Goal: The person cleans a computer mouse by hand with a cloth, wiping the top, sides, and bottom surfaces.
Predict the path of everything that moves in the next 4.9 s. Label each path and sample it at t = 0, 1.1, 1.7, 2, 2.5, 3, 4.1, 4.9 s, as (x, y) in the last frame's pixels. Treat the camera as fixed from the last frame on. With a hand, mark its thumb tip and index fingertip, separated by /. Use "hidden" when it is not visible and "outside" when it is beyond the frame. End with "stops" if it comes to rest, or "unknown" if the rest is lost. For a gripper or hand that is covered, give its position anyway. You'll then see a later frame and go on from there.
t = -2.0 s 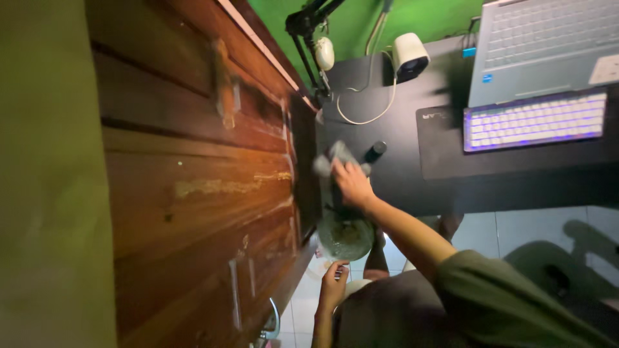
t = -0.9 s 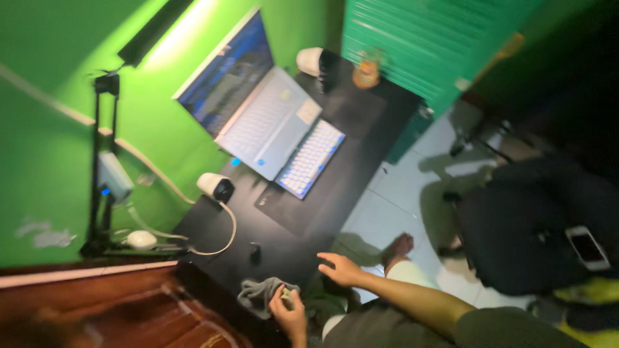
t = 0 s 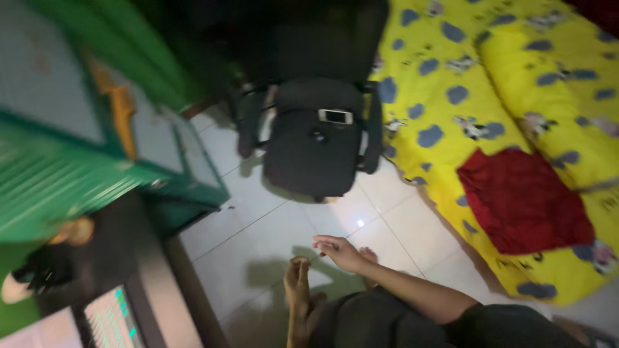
black computer mouse: (318, 134) (318, 134) (318, 134) (316, 142) (306, 182) (279, 272) outside outside
left hand: (304, 258)/(308, 259) (342, 205)/(346, 204) (320, 202)/(324, 202) (333, 183)/(336, 183) (317, 214)/(320, 212) (288, 272)/(272, 286) outside outside
right hand: (318, 244)/(313, 237) (363, 203)/(356, 203) (319, 155)/(323, 148) (316, 148)/(311, 130) (298, 174)/(293, 178) (271, 269)/(261, 274) outside outside

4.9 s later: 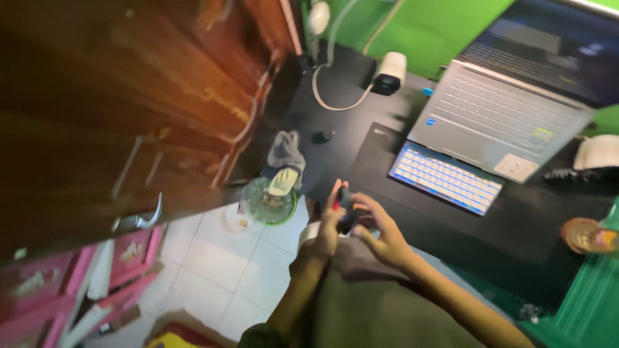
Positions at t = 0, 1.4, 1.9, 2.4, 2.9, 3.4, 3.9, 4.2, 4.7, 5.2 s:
black computer mouse: (344, 210) (349, 205) (354, 209) (356, 214) (355, 215) (342, 199) (292, 190) (260, 198) (257, 180) (323, 180)
grey and yellow cleaning cloth: (285, 162) (285, 162) (285, 162) (285, 162) (285, 162) (285, 162) (285, 162) (288, 162) (307, 172) (341, 174)
left hand: (337, 206)/(340, 182) (343, 173)/(357, 175) (352, 177)/(364, 178) (355, 181)/(370, 185) (353, 183)/(367, 186) (334, 180)/(339, 168) (281, 185)/(296, 177) (236, 194)/(260, 178) (237, 170)/(262, 161) (306, 166)/(331, 164)
right hand: (359, 229)/(360, 198) (366, 217)/(366, 209) (369, 216)/(370, 206) (371, 223)/(373, 211) (370, 225)/(372, 213) (339, 225)/(344, 186) (326, 185)/(321, 199) (298, 178)/(311, 173) (326, 169)/(319, 177) (332, 196)/(340, 184)

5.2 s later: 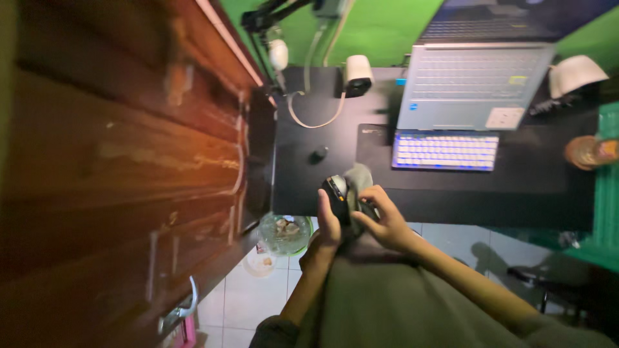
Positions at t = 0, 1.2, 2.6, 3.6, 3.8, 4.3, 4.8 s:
black computer mouse: (338, 198) (381, 204) (367, 202) (344, 189) (354, 187) (361, 201) (366, 189)
grey and yellow cleaning cloth: (359, 190) (404, 189) (380, 180) (383, 177) (386, 206) (386, 175) (387, 198)
left hand: (317, 191)/(338, 180) (365, 189)/(379, 178) (351, 191)/(367, 183) (324, 181)/(348, 172) (332, 182)/(357, 172) (353, 197)/(349, 184) (376, 192)/(363, 176)
right hand: (358, 213)/(360, 199) (388, 175)/(393, 172) (374, 194)/(383, 191) (380, 215)/(387, 210) (393, 211)/(399, 205) (377, 196)/(384, 193) (388, 196)/(387, 195)

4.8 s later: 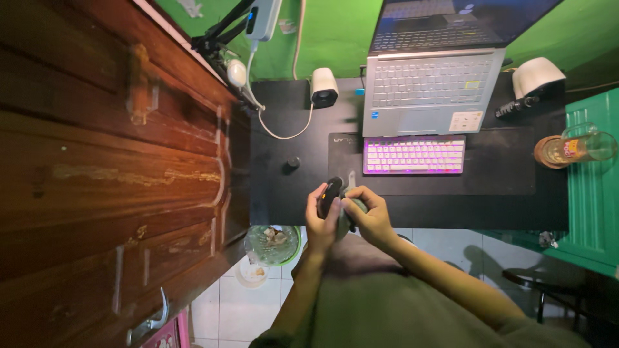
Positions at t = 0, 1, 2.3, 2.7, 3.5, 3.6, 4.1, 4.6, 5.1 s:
black computer mouse: (330, 197) (312, 201) (497, 175) (499, 153) stops
grey and yellow cleaning cloth: (349, 205) (340, 193) (312, 198) stops
left hand: (336, 200)/(326, 185) (302, 199)/(306, 190) (378, 196)/(367, 177) (371, 173)/(360, 163) (348, 152)/(349, 143) (349, 149)/(348, 140) (355, 145)/(352, 138) (355, 140)/(350, 131) (360, 149)/(359, 154)
right hand: (346, 203)/(347, 202) (330, 200)/(331, 202) (483, 164)/(500, 161) (480, 160)/(501, 149) (472, 135)/(472, 131) (471, 135)/(473, 130) (470, 136)/(473, 133) (470, 129)/(473, 125) (459, 145)/(453, 151)

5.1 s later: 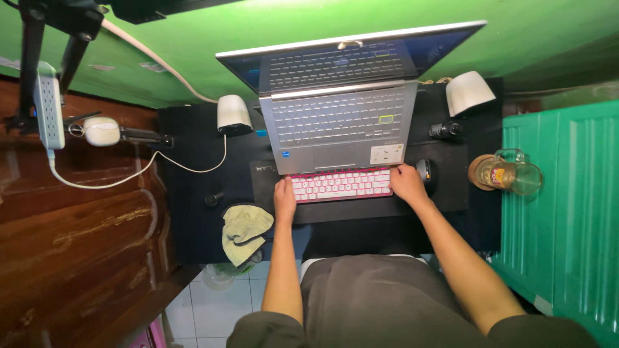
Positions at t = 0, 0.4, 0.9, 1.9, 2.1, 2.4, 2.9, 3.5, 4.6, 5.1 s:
left hand: (289, 177)/(292, 179) (292, 180)/(291, 178) (281, 175)/(277, 160) (289, 174)/(289, 174) (291, 177)/(287, 175) (298, 191)/(290, 183) (303, 193)/(291, 182) (303, 194)/(288, 182) (312, 207)/(290, 189) (294, 229)/(269, 205)
right hand: (394, 168)/(391, 172) (394, 174)/(389, 178) (391, 181)/(393, 170) (390, 182)/(393, 172) (393, 185)/(395, 175) (451, 185)/(453, 182) (466, 190)/(467, 191) (469, 185)/(470, 184) (386, 186)/(393, 170) (374, 203)/(397, 187)

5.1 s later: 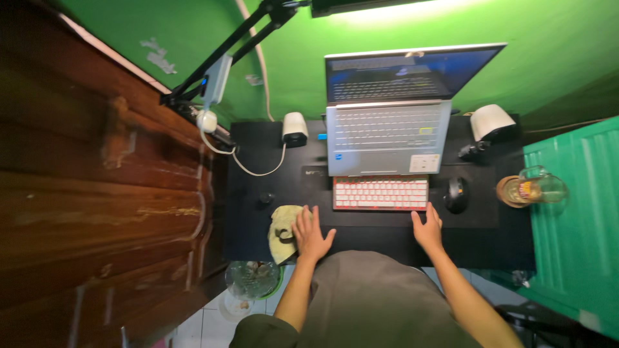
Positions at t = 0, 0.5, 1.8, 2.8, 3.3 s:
grey and yellow cleaning cloth: (284, 233) (245, 229) hidden hidden hidden
left hand: (334, 228)/(314, 204) (271, 224)/(260, 205) outside outside outside
right hand: (410, 207)/(430, 195) (397, 230)/(420, 219) outside outside outside

